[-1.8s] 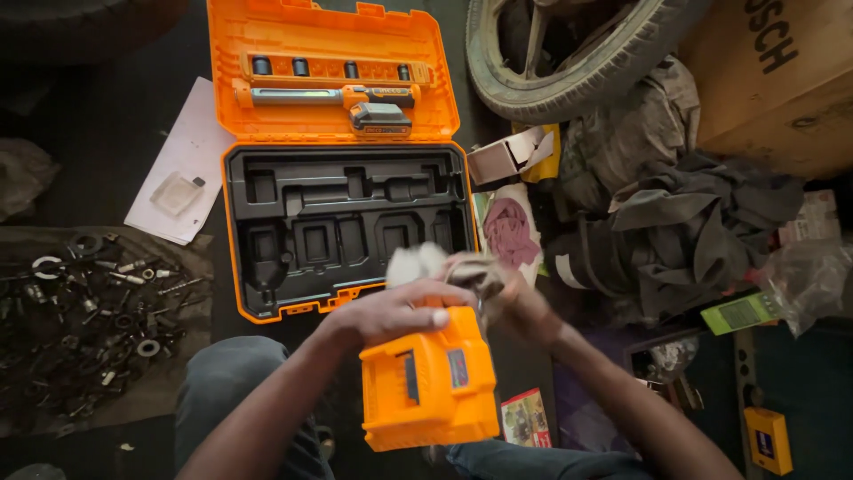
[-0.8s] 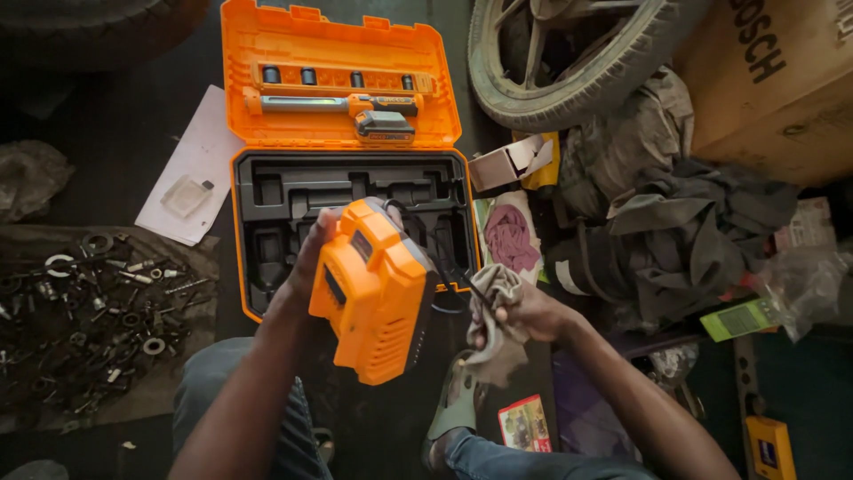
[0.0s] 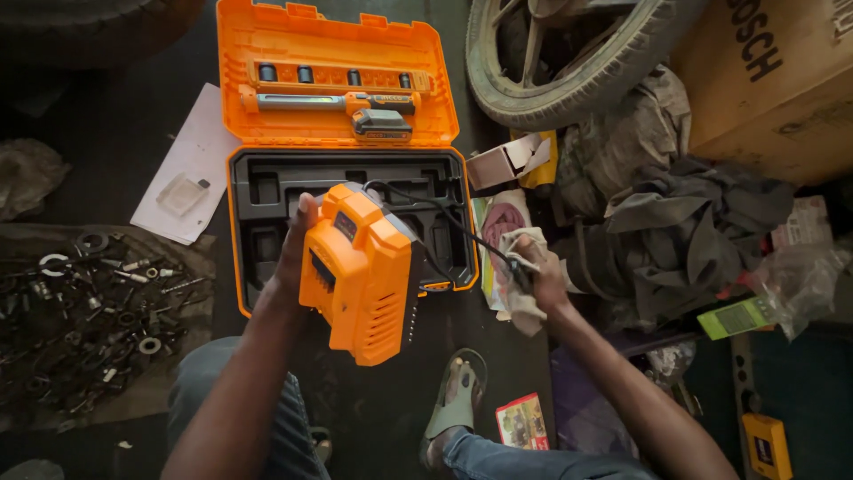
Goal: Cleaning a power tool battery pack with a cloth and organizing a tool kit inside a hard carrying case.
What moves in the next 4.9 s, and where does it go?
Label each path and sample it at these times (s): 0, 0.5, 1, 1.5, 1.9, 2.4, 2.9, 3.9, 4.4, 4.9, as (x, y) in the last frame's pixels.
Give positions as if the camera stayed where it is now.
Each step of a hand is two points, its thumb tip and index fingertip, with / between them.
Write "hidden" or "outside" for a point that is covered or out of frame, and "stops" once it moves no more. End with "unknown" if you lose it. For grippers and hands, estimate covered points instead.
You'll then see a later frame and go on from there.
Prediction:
orange battery charger: (360, 273) (379, 276) (417, 249) (405, 229) (397, 223) (388, 226) (394, 229) (396, 223) (402, 221) (396, 215)
beige cleaning cloth: (522, 280) (547, 262) (521, 281) (511, 220) (477, 204) (468, 212) (471, 205) (459, 234) (455, 244) (492, 246)
black power cord with plug: (450, 220) (321, 172) (365, 180) (323, 160) (342, 161) (323, 160) (340, 157) (346, 154) stops
left hand: (303, 201)/(367, 208) (320, 209)/(375, 212) (372, 203)/(393, 207) (352, 191)/(374, 191) (340, 185)/(366, 182) (333, 187)/(358, 191) (336, 187)/(362, 188) (342, 181)/(367, 182) (349, 177)/(375, 181) (345, 174)/(373, 175)
right hand: (522, 242)/(511, 255) (569, 231)/(553, 242) (526, 246)/(511, 266) (523, 221)/(530, 206) (458, 223)/(464, 214) (434, 237)/(432, 227) (438, 239)/(433, 229) (441, 258)/(446, 244) (448, 269)/(448, 252) (395, 283)/(398, 260)

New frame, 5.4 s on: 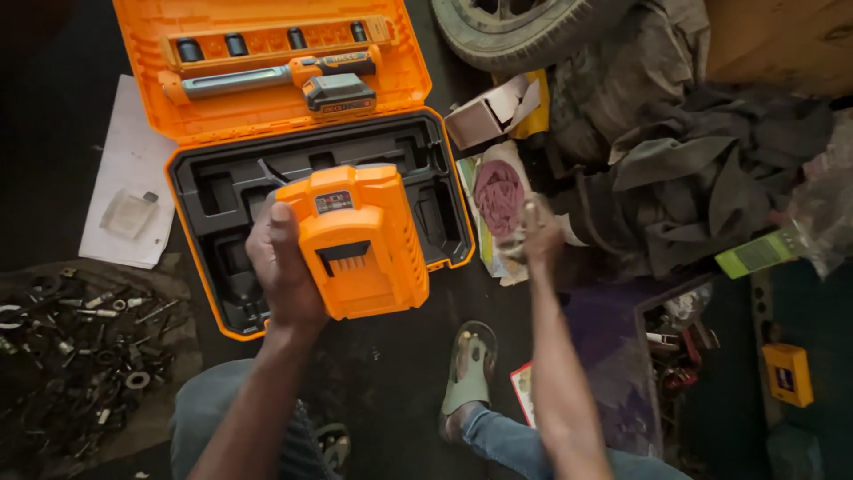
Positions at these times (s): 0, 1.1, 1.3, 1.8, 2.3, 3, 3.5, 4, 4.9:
orange battery charger: (356, 241) (380, 241) (380, 232) (390, 235) (489, 189) (516, 176) (496, 192) (489, 195) (452, 188)
black power cord with plug: (273, 173) (295, 177) (287, 177) (280, 184) (332, 230) (326, 227) (337, 223) (303, 204) (351, 193)
left hand: (278, 212)/(319, 198) (316, 205)/(342, 200) (312, 200)/(337, 196) (335, 208)/(342, 207) (312, 194)/(321, 200) (332, 233)/(322, 236) (334, 257)/(329, 261) (392, 242)/(360, 199) (410, 224)/(399, 201)
right hand: (528, 206)/(531, 200) (525, 164)/(521, 156) (480, 221)/(452, 195) (412, 282)/(417, 199) (552, 193)/(499, 165) (559, 184)/(528, 166) (526, 194)/(511, 186) (523, 197)/(508, 183) (492, 222)/(477, 170)

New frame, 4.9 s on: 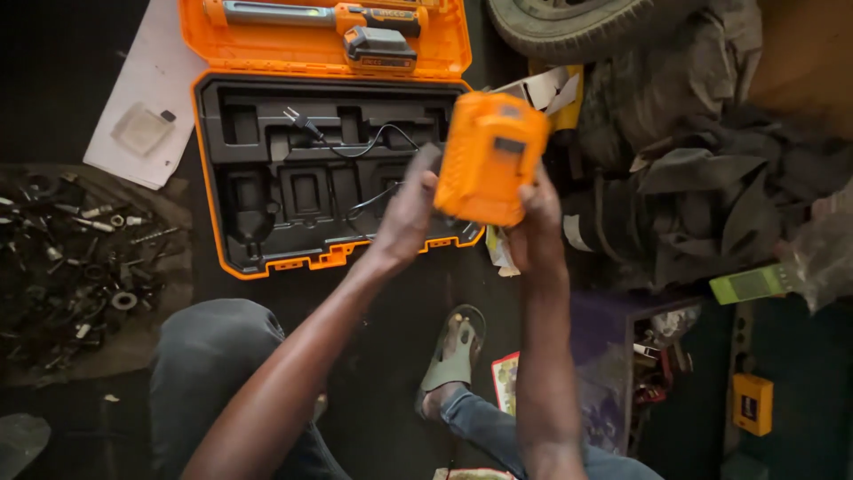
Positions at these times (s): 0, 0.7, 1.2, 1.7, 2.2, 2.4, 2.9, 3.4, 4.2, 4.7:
orange battery charger: (489, 157) (485, 201) (469, 197) (461, 199) (519, 166) (526, 159) (516, 184) (490, 221) (469, 204) (458, 200)
black power cord with plug: (386, 147) (416, 202) (411, 209) (410, 212) (407, 201) (403, 174) (394, 159) (401, 159) (411, 181) (413, 173)
left hand: (438, 187)/(428, 165) (440, 294)/(437, 294) (447, 303)/(444, 300) (450, 310)/(447, 296) (468, 264)/(437, 245) (457, 210)/(429, 186) (462, 232)/(448, 165) (440, 232)/(452, 184) (412, 224)/(403, 191) (418, 223)/(410, 190)
right hand: (525, 193)/(513, 146) (477, 211)/(513, 189) (457, 213)/(497, 181) (451, 216)/(488, 181) (509, 197)/(524, 170) (526, 199)/(521, 165) (510, 235)/(511, 173) (506, 259)/(508, 185) (456, 215)/(502, 198) (444, 209)/(489, 193)

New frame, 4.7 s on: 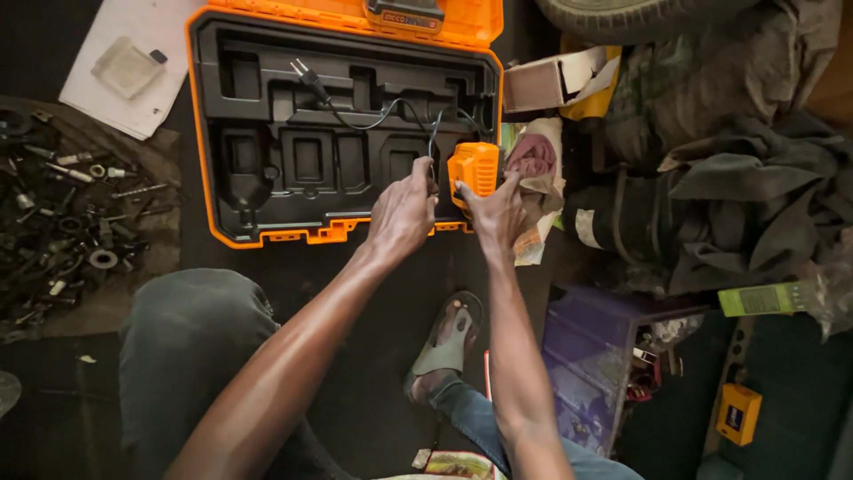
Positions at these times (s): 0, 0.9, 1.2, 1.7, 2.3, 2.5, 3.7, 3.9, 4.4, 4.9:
black power cord with plug: (429, 140) (432, 146) (432, 149) (429, 171) (425, 196) (423, 199) (468, 204) (455, 212) (411, 179) (477, 239)
left hand: (431, 198)/(426, 160) (441, 211)/(432, 169) (446, 211)/(442, 176) (435, 236)/(443, 207) (442, 260)/(454, 231) (444, 273)/(458, 238) (472, 238)/(476, 226) (480, 245)/(479, 232) (496, 207)/(492, 201) (467, 132)/(465, 138)
right hand: (458, 183)/(508, 170) (451, 180)/(502, 160) (455, 181)/(496, 158) (453, 179)/(494, 159) (492, 184)/(502, 175) (496, 190)/(506, 177) (532, 177)/(524, 176) (517, 175)/(498, 169) (448, 238)/(454, 212) (554, 365)/(557, 357)

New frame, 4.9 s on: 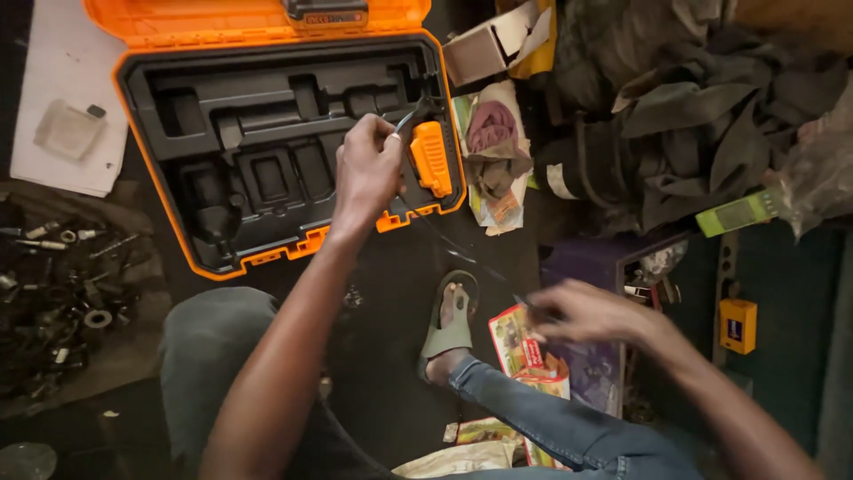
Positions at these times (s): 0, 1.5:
black power cord with plug: (433, 233) (650, 178)
left hand: (395, 134)/(397, 139) (654, 398)/(580, 283)
right hand: (535, 335)/(537, 327) (648, 285)/(629, 258)

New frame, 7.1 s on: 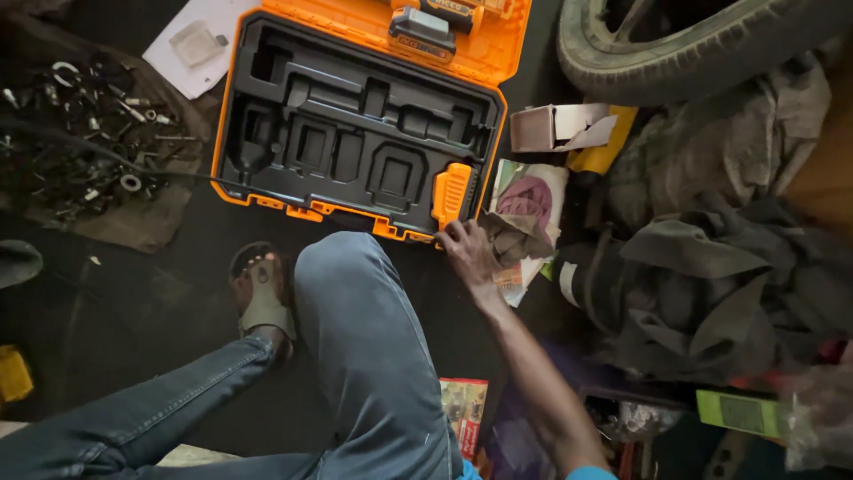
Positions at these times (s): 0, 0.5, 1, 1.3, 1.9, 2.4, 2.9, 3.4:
black power cord with plug: (253, 187) (304, 126) (340, 145) (368, 159) (398, 83) (445, 94) (517, 207) (546, 245)
right hand: (445, 242)/(439, 233) (476, 192)/(476, 183) (361, 153)/(353, 73) (362, 112)/(369, 60) outside outside (643, 276)/(649, 242) (608, 338)/(629, 318)

